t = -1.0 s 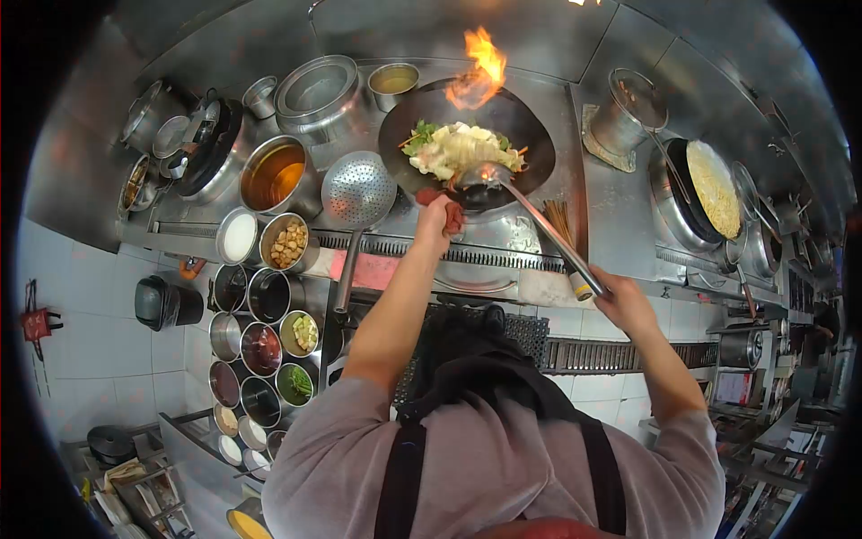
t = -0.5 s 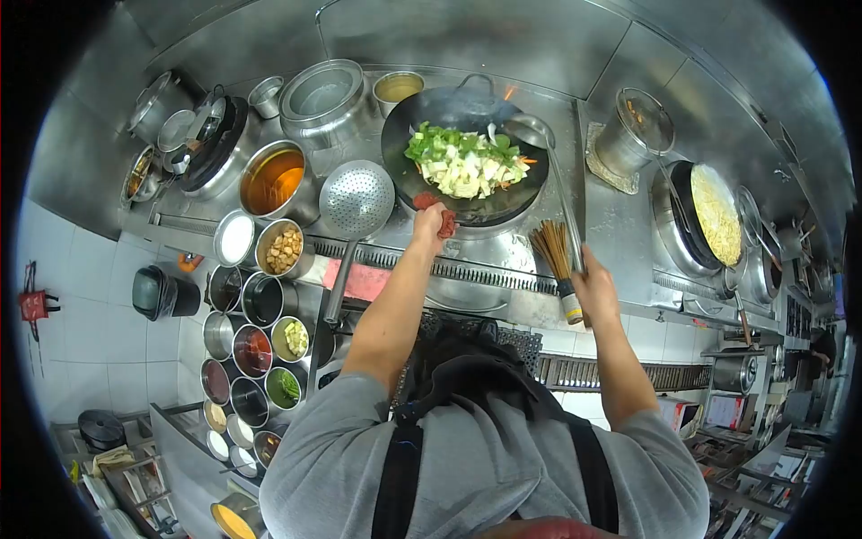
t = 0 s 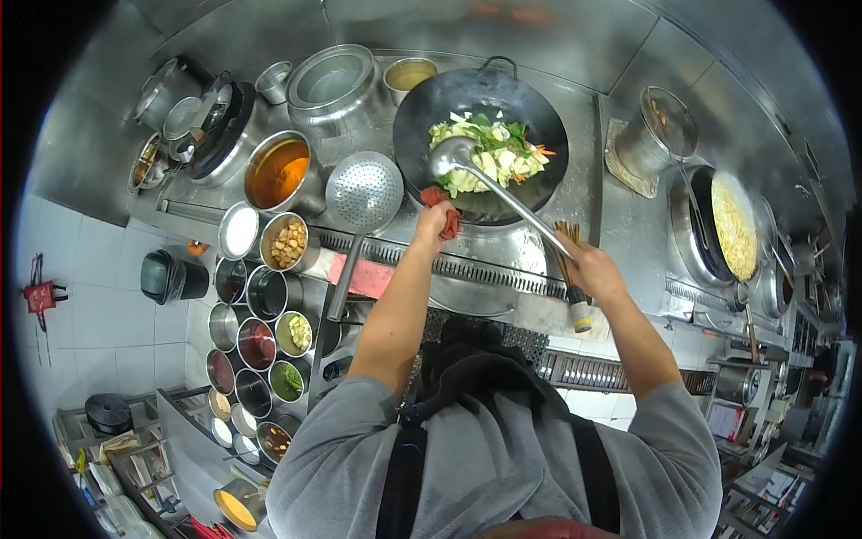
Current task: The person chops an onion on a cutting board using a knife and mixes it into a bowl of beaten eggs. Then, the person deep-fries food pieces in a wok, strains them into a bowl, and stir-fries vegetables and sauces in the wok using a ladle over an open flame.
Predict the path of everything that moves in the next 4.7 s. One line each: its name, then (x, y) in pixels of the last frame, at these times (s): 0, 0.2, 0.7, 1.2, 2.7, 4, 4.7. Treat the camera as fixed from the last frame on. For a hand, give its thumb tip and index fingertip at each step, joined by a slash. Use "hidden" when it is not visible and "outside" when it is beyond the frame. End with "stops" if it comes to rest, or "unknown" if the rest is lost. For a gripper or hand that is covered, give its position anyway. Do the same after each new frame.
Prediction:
long steel ladle with wooden grip: (506, 198) (560, 208) (533, 208) (540, 217) (527, 158) (285, 309) (287, 327)
small dark red cloth: (442, 209) (445, 211) (443, 252) (447, 243) (376, 267) (377, 275) (377, 275)
left hand: (451, 205)/(454, 211) (453, 214)/(458, 219) (452, 257)/(454, 255) (454, 239)/(460, 239) (381, 279)/(350, 266) (405, 406)/(402, 407) (385, 429)/(387, 429)
right hand: (574, 264)/(560, 228) (617, 311)/(612, 273) (578, 303)/(576, 269) (586, 313)/(584, 283) (583, 258)/(580, 227) (371, 323)/(345, 300) (341, 350)/(325, 330)

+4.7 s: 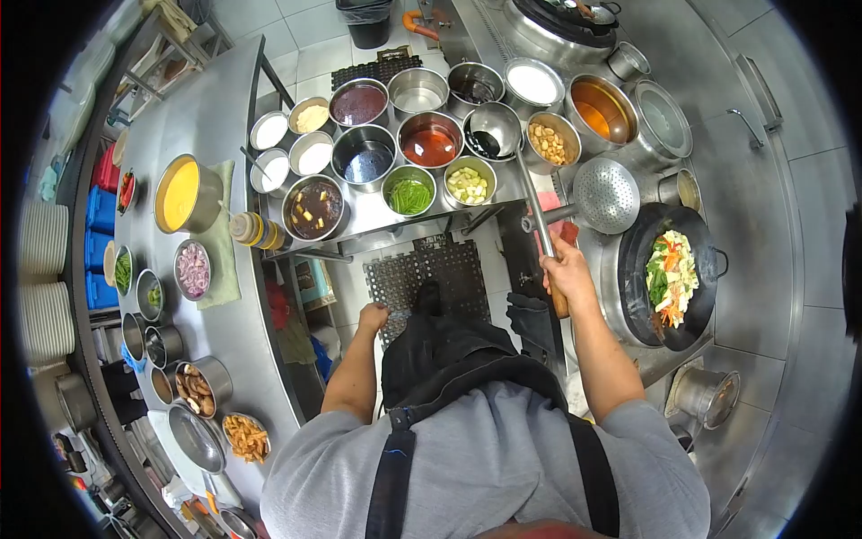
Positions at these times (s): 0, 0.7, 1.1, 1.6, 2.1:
long steel ladle with wooden grip: (528, 189) (551, 187) (693, 286) (700, 337) (553, 340)
left hand: (387, 313)/(385, 314) (357, 355)/(358, 358) (406, 352)/(406, 353) (449, 366)/(449, 363) (389, 396)/(389, 397)
right hand: (542, 260)/(544, 232) (567, 252)/(562, 228) (681, 356)/(680, 328) (665, 396)/(684, 380) (560, 421)/(559, 399)

